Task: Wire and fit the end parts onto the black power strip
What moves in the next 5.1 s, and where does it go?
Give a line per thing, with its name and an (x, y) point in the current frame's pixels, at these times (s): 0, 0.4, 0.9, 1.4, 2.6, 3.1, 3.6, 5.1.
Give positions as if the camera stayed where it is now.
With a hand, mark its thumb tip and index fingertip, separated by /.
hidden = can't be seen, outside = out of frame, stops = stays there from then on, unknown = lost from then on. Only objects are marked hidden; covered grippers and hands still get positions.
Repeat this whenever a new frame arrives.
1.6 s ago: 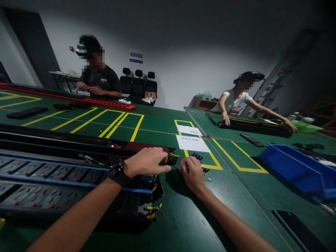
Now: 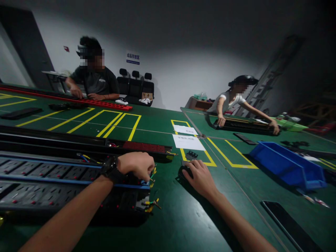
left hand: (144, 178)/(144, 179) (143, 179)/(144, 179) (145, 183)/(146, 183) (151, 180)/(151, 184) (152, 166)/(151, 169) (152, 166)/(151, 168) (151, 165)/(150, 168) (152, 156)/(149, 159)
right hand: (183, 170)/(184, 166) (184, 169)/(183, 164) (183, 169)/(181, 164) (185, 167)/(183, 164) (161, 208)/(146, 205) (156, 221)/(139, 207) (171, 185)/(167, 183) (164, 178)/(165, 180)

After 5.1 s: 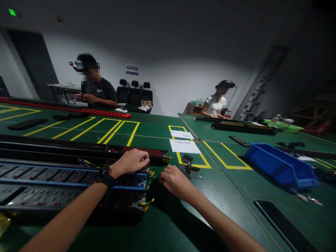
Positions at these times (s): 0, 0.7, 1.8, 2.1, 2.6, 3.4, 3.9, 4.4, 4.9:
grey end plate with black terminal block: (183, 170) (183, 170) (197, 172) (204, 174) (204, 171) (207, 172) stops
left hand: (148, 160)/(146, 162) (151, 170)/(148, 174) (141, 198)/(140, 202) stops
right hand: (161, 181)/(161, 182) (196, 168)/(195, 170) (210, 166)/(205, 162) (212, 172)/(208, 168) (206, 168)/(204, 170) (200, 177)/(198, 181) (174, 190)/(167, 176) (177, 188)/(168, 184) (177, 184)/(174, 185)

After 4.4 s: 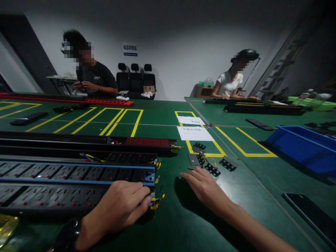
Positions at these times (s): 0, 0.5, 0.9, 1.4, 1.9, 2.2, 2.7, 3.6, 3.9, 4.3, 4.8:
left hand: (149, 197)/(148, 200) (148, 197)/(148, 200) (158, 209)/(159, 208) (158, 204)/(159, 201) (156, 205)/(155, 206) (155, 204)/(156, 206) (157, 204)/(157, 204) (156, 205)/(157, 205) (157, 204)/(158, 209) stops
right hand: (189, 181)/(178, 176) (189, 176)/(185, 177) (186, 179)/(184, 179) (168, 213)/(160, 202) (165, 202)/(162, 203) (165, 207)/(167, 211) (165, 208)/(168, 211) (164, 205)/(160, 202) (166, 196)/(163, 200) (169, 202)/(164, 209) (170, 195)/(166, 199)

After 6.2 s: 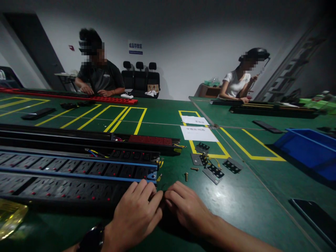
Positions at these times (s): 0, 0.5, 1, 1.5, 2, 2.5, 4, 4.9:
brass screw: (186, 176) (186, 176) (186, 176) (186, 176) (186, 176) (186, 176) hidden (165, 199)
right hand: (169, 197)/(166, 205) (170, 197)/(165, 203) (170, 194)/(165, 198) (168, 201)/(167, 206) (167, 201)/(164, 203) (168, 201)/(168, 206) (178, 178)/(174, 180) (172, 204)/(169, 205)

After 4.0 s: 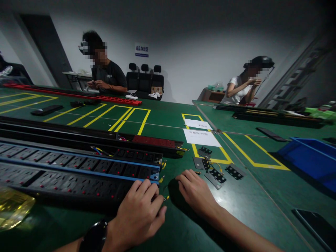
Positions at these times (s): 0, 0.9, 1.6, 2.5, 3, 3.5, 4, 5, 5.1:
left hand: (164, 206)/(161, 203) (163, 200)/(165, 204) (158, 193)/(159, 197) (160, 194)/(163, 198) (159, 194)/(162, 197) (159, 194)/(161, 198) (163, 206)/(163, 197) (162, 203)/(166, 197) (164, 205)/(165, 196)
right hand: (180, 180)/(176, 182) (175, 205)/(172, 206) (167, 200)/(166, 202) stops

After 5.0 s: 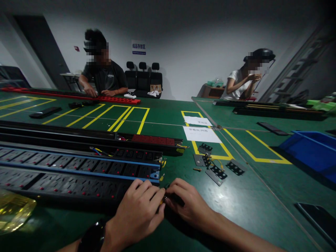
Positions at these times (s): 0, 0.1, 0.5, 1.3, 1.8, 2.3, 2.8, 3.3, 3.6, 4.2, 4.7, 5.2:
left hand: (163, 202)/(166, 195) (164, 204)/(166, 195) (163, 202)/(167, 196) (162, 203)/(166, 200) (163, 201)/(167, 193) (163, 202)/(167, 192) (161, 202)/(168, 193) (163, 203)/(167, 202) (162, 202)/(166, 201) (162, 201)/(167, 198) stops
right hand: (167, 198)/(165, 199) (168, 197)/(165, 198) (170, 201)/(166, 197) (173, 208)/(174, 206) (171, 204)/(171, 206) (173, 207)/(177, 212) (172, 203)/(169, 206) (172, 205)/(170, 207) (172, 204)/(173, 214) (170, 201)/(168, 204) (169, 202)/(169, 203) (169, 204)/(167, 204)

